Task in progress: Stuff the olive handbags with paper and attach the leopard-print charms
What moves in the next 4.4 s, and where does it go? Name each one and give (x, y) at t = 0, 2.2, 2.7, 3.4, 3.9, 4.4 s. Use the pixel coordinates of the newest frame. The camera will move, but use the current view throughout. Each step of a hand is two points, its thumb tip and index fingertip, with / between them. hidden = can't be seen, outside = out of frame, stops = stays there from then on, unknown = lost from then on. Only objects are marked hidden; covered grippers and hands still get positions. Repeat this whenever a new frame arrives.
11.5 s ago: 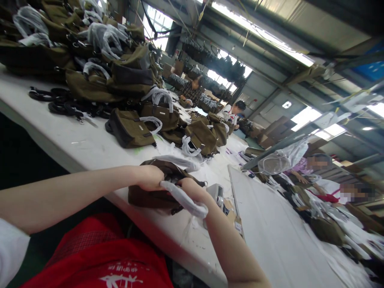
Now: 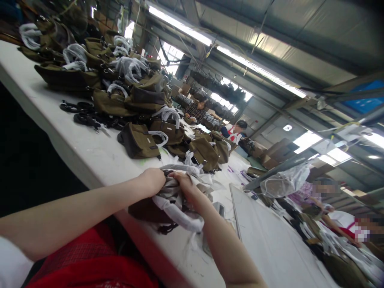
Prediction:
olive handbag with white-wrapped handles: (162, 205) (164, 201) (165, 206) (165, 203) (165, 200) (165, 196)
sheet of off-white stuffing paper: (170, 186) (199, 195) (192, 197) (180, 198) (177, 192) (189, 195)
left hand: (161, 184)/(160, 189) (187, 207)/(191, 203) (191, 212)/(191, 215) (180, 178)/(184, 184) (186, 183)/(187, 183) (183, 193)/(185, 186)
right hand: (172, 173)/(167, 178) (208, 210)/(205, 213) (193, 204)/(201, 187) (191, 203)/(192, 195) (183, 194)/(179, 192) (190, 202)/(195, 192)

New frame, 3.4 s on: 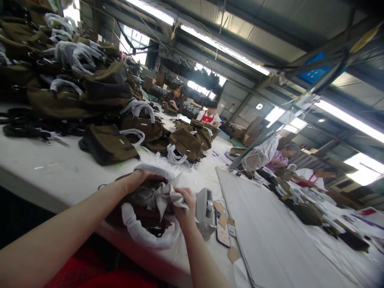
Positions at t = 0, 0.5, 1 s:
sheet of off-white stuffing paper: (161, 197) (157, 191) (171, 190)
left hand: (157, 176)/(164, 181) (164, 179)/(167, 179) (164, 191)/(166, 182)
right hand: (172, 199)/(172, 191) (164, 191)/(160, 190) (171, 198)/(176, 187)

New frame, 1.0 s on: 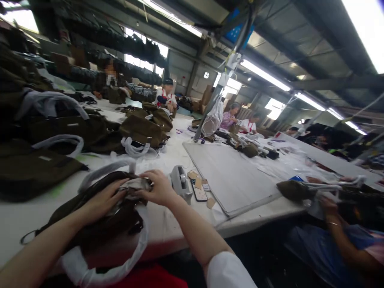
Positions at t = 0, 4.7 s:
olive handbag with white-wrapped handles: (99, 212) (98, 229)
left hand: (125, 190)/(128, 180) (111, 228)/(103, 233)

